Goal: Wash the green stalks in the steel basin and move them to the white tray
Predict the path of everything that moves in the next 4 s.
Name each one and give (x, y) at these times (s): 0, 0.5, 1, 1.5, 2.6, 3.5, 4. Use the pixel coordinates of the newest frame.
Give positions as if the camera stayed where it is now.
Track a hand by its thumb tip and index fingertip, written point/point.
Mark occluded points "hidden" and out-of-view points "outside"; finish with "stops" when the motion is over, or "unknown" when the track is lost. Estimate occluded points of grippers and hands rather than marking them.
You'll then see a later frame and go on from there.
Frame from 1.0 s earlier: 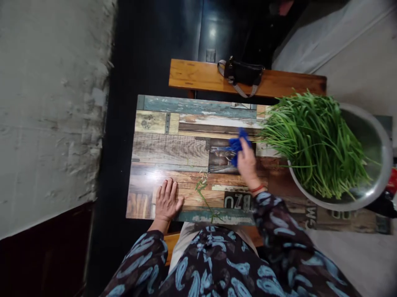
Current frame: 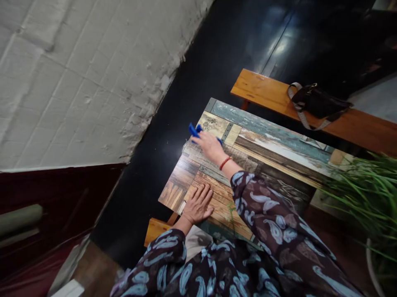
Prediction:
blue cloth: (198, 132) (304, 209) (242, 194) (255, 236) (332, 296) (231, 169) (213, 148)
small clump of green stalk trimmings: (232, 214) (232, 214) (232, 214) (232, 214) (232, 214) (232, 214) (208, 167)
left hand: (213, 209)/(212, 191) (210, 211)/(211, 193) (197, 202)/(203, 187) (197, 184)/(200, 168) (202, 186)/(204, 168) (194, 183)/(197, 169) (166, 164)/(174, 156)
right hand: (201, 145)/(191, 140) (301, 213)/(312, 201) (245, 206)/(249, 189) (241, 238)/(252, 232) (323, 296)/(342, 293) (221, 183)/(225, 170) (207, 163)/(210, 149)

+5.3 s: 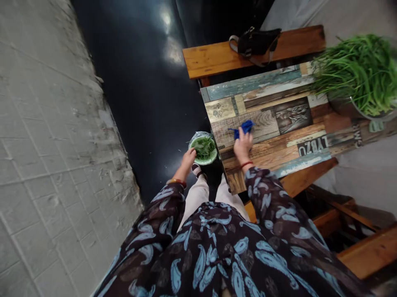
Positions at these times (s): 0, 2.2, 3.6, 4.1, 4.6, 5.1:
blue cloth: (243, 129) (285, 147) (230, 105) (274, 129) (236, 181) (258, 204)
left hand: (196, 151)/(197, 148) (249, 135)/(244, 126) (239, 135)/(237, 129) (252, 132)/(251, 121) (251, 147)/(252, 135) (247, 157)/(241, 159)
right hand: (240, 141)/(239, 129) (287, 158)/(283, 147) (235, 109)/(228, 106) (271, 142)/(267, 132) (234, 191)/(231, 180) (256, 208)/(263, 197)

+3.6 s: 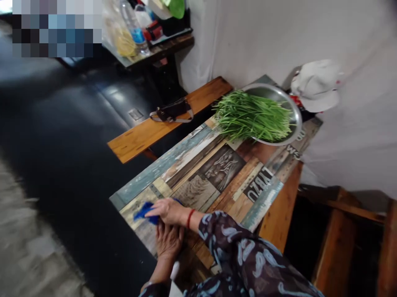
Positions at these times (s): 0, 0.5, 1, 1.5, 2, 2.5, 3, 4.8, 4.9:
blue cloth: (149, 212) (214, 202) outside outside (227, 281) (222, 263) (230, 280) hidden (271, 244)
left hand: (181, 227)/(181, 217) (190, 223)/(185, 208) (197, 243)/(194, 224) (183, 286)/(176, 291) outside/(220, 283) (217, 284)/(223, 261) (227, 291)/(228, 276) unknown
right hand: (158, 212)/(148, 214) (217, 222)/(208, 212) outside outside outside outside outside (272, 287)/(263, 266) (263, 275)/(256, 261)

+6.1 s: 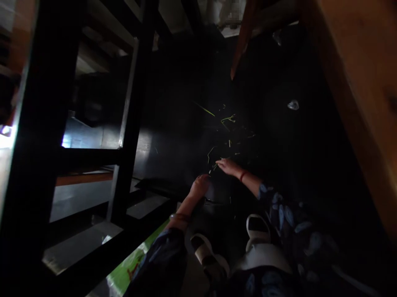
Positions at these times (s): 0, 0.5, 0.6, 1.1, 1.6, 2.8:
bunch of thin green stalk scraps: (223, 122) (217, 140) (216, 145) (219, 164) stops
small crumpled white scrap: (293, 105) (293, 105) (293, 105) (293, 105) (229, 137) (241, 169)
left hand: (207, 184)/(209, 177) (199, 186)/(199, 179) (202, 186)/(204, 179) (180, 209)/(184, 199) (182, 207)/(185, 203) (197, 182)/(198, 172)

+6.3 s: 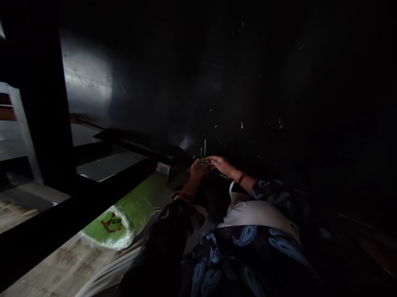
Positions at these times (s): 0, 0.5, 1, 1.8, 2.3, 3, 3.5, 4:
bunch of thin green stalk scraps: (204, 157) (206, 156) (201, 127) (211, 134) hidden hidden hidden hidden
right hand: (212, 158)/(207, 157) (223, 148)/(220, 145) (213, 136)/(207, 135) (216, 129)/(209, 133) unknown

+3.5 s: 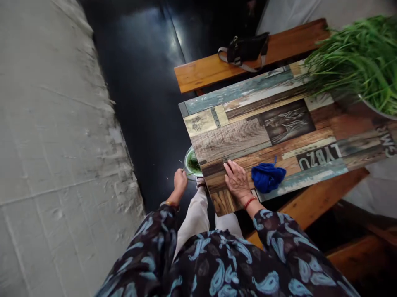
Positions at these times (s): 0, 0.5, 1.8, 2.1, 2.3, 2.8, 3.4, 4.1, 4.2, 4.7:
blue cloth: (267, 177) (267, 177) (262, 162) (255, 168) (250, 172) (300, 90) (217, 94) (228, 188) (198, 199) (272, 128)
right hand: (228, 175)/(224, 164) (227, 170)/(224, 158) (275, 161)/(270, 156) unknown

